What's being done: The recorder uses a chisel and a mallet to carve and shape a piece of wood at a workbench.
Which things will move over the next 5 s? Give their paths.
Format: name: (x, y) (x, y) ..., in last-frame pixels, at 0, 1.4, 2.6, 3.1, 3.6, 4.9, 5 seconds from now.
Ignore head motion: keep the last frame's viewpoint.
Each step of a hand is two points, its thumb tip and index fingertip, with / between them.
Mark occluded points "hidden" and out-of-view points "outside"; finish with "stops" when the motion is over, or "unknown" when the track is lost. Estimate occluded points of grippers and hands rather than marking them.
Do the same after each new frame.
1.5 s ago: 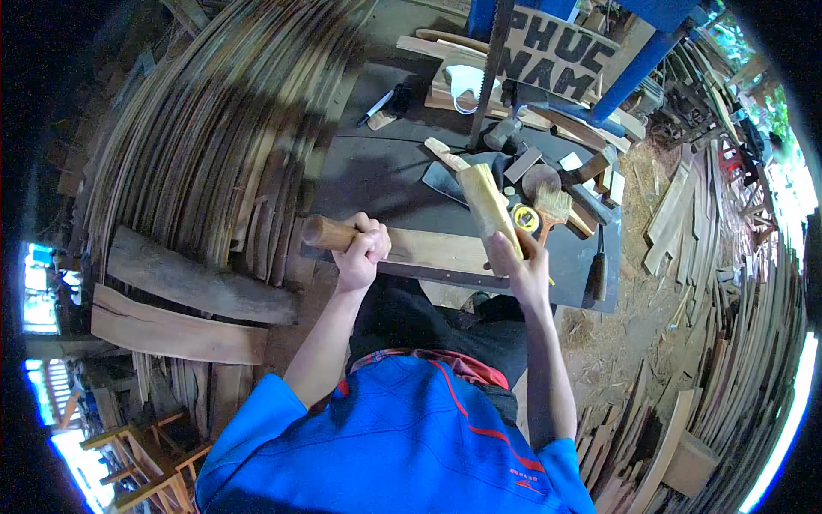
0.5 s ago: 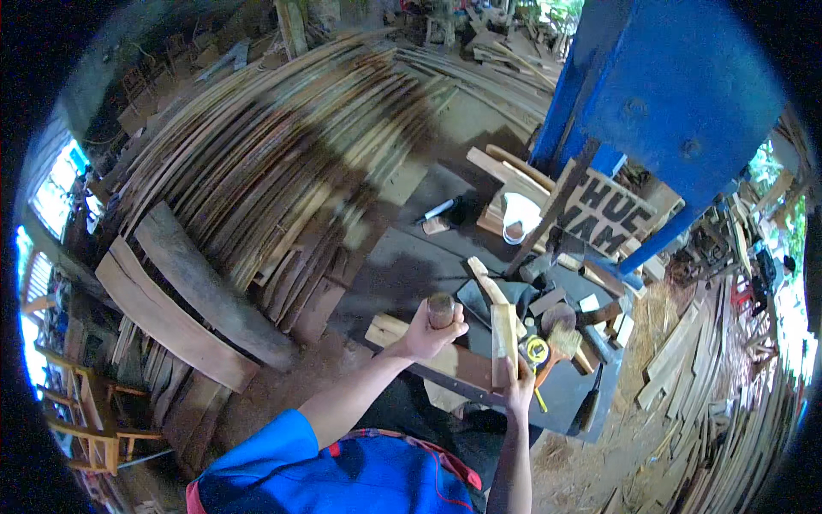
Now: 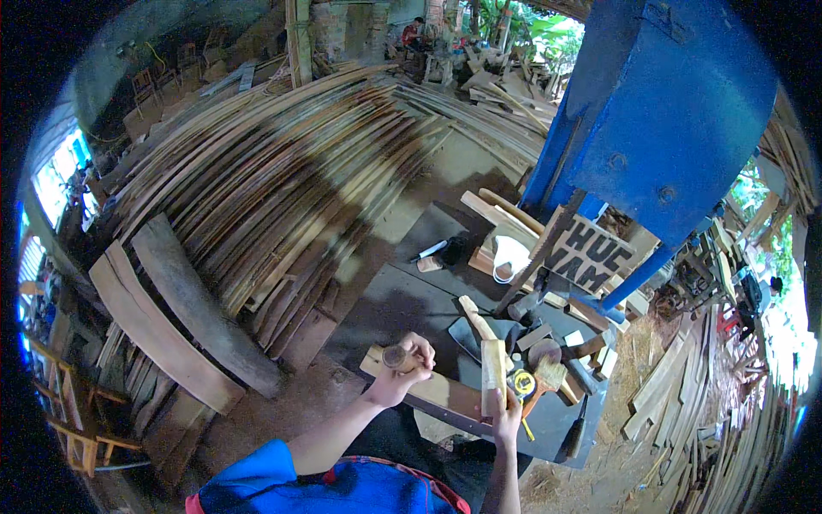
chisel with brown wooden handle: (403, 361) (415, 332) (436, 330) (455, 324) (423, 319) (416, 328) (416, 321)
left hand: (433, 368)/(422, 361) (440, 331)/(430, 339) (461, 327)/(443, 342) (480, 322)/(459, 338) (447, 309)/(432, 325) (436, 322)/(426, 328) (435, 320)/(424, 325)

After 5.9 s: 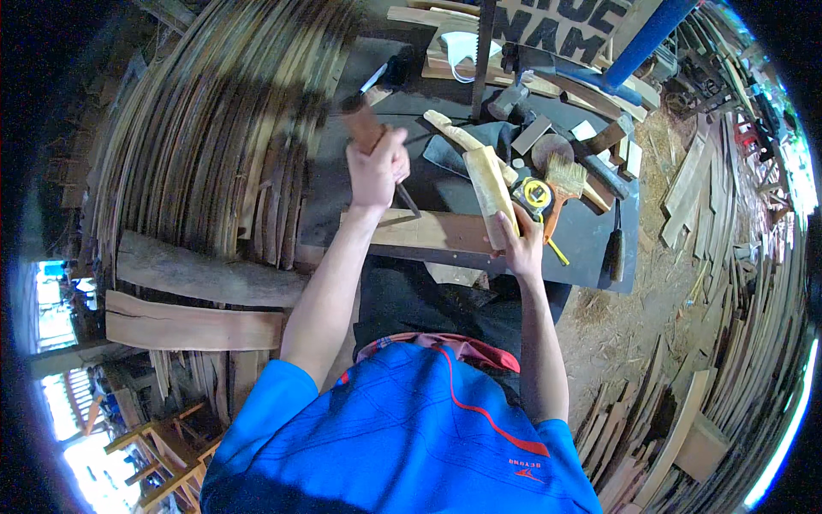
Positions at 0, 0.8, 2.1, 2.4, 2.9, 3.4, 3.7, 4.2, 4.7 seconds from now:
chisel with brown wooden handle: (376, 150) (390, 138) (374, 144) (389, 147) (393, 153) (401, 149) (407, 152) (405, 152) (411, 157)
pale wooden block mallet: (492, 194) (490, 194) (489, 192) (490, 194) (490, 193) (493, 193) (495, 194) (484, 49) (464, 17)
left hand: (402, 131)/(389, 156) (415, 121)/(401, 147) (401, 122)/(388, 148) (417, 130)/(404, 154) (422, 138)/(410, 159) (428, 135)/(420, 163) (431, 141)/(423, 166) (433, 138)/(426, 164) (440, 148)/(435, 166)
right hand: (500, 215)/(503, 205) (498, 215)/(502, 204) (498, 212)/(500, 201) (500, 215)/(502, 204) (501, 213)/(501, 205) (504, 211)/(502, 207) (505, 213)/(506, 207) (516, 161)/(539, 91) (461, 124)/(482, 57)

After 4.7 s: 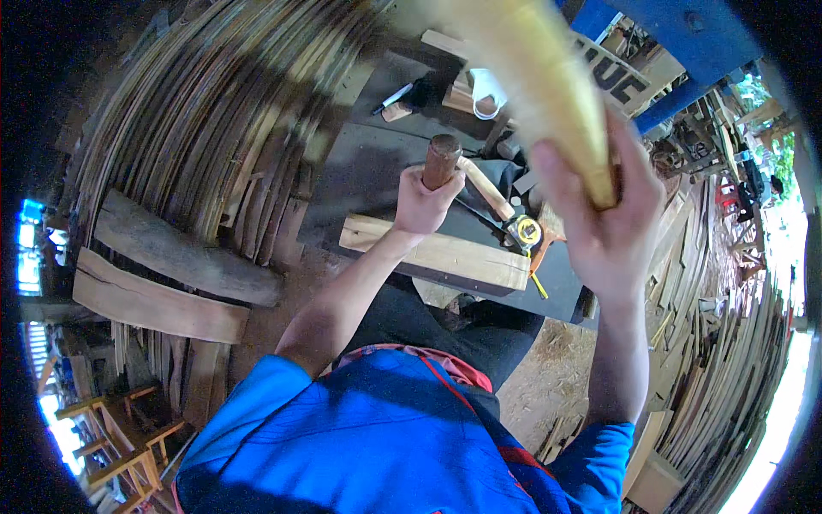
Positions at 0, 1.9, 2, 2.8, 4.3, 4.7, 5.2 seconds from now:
chisel with brown wooden handle: (434, 179) (444, 167) (445, 166) (435, 165) (447, 176) stops
pale wooden block mallet: (546, 84) (496, 214) stops
left hand: (462, 176)/(454, 191) (468, 164)/(465, 179) (471, 165)/(469, 179) (462, 161)/(447, 182) (478, 171)/(461, 191) stops
right hand: (523, 167)/(547, 117) (496, 237)/(505, 225) (497, 237)/(506, 225) (496, 236)/(501, 226) (499, 239)/(504, 230) stops

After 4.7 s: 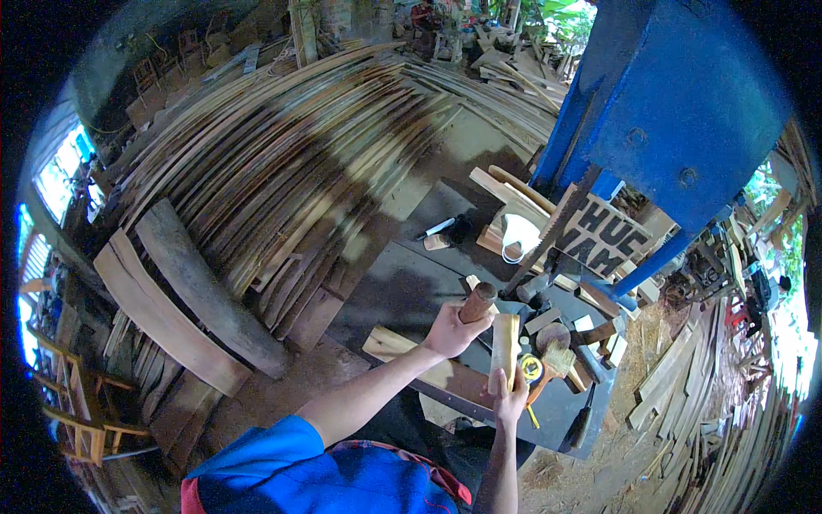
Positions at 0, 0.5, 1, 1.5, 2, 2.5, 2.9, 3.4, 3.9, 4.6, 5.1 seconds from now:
chisel with brown wooden handle: (467, 316) (465, 313) (466, 312) (467, 310) (468, 313) (461, 299) (463, 310) (468, 310) (476, 327) (463, 308) (465, 309)
pale wooden block mallet: (505, 351) (505, 350) (505, 351) (504, 350) (503, 353) (503, 346) (585, 283) (512, 301) (563, 313) (513, 334) (511, 336)
left hand: (495, 315)/(477, 329) (493, 311)/(476, 324) (493, 310)/(473, 324) (494, 311)/(476, 323) (490, 316)/(482, 327) (485, 299)/(468, 314) (484, 316)/(470, 329) (491, 312)/(480, 324) (498, 330)/(489, 335) (486, 310)/(472, 321) (488, 313)/(471, 324)
right hand: (502, 372)/(509, 364) (501, 372)/(506, 365) (501, 372)/(508, 365) (501, 370)/(508, 363) (500, 374)/(508, 367) (502, 362)/(507, 355) (574, 335)/(600, 302) (522, 343)/(547, 310) (556, 349)/(568, 331) (506, 354)/(516, 345) (506, 355)/(518, 346)

